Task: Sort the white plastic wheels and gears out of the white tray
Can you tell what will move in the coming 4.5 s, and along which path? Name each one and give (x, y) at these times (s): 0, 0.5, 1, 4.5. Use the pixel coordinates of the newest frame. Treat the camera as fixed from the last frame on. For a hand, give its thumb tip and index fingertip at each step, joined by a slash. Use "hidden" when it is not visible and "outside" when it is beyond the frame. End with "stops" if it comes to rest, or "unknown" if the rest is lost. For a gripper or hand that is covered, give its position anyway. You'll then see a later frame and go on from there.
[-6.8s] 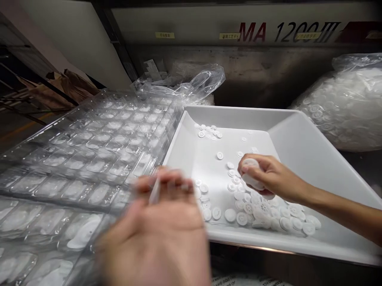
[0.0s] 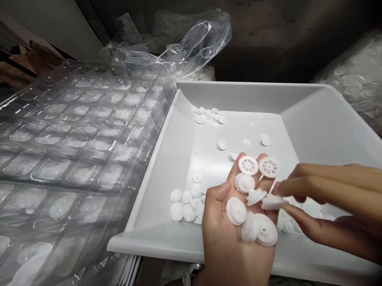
handful of white plastic wheels: (254, 199) (253, 197) (255, 199) (274, 215)
left hand: (231, 171)/(246, 153) (229, 171)/(240, 161) (230, 177)/(242, 160) (253, 178)/(278, 177)

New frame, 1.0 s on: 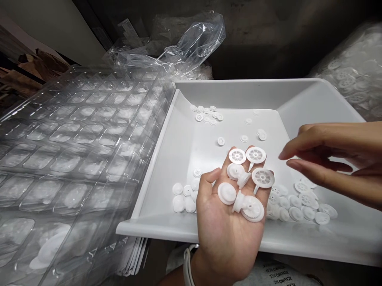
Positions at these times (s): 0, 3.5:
handful of white plastic wheels: (247, 184) (263, 197)
left hand: (224, 166)/(235, 150) (245, 166)/(265, 162)
right hand: (286, 168)/(277, 167) (260, 196)/(260, 190)

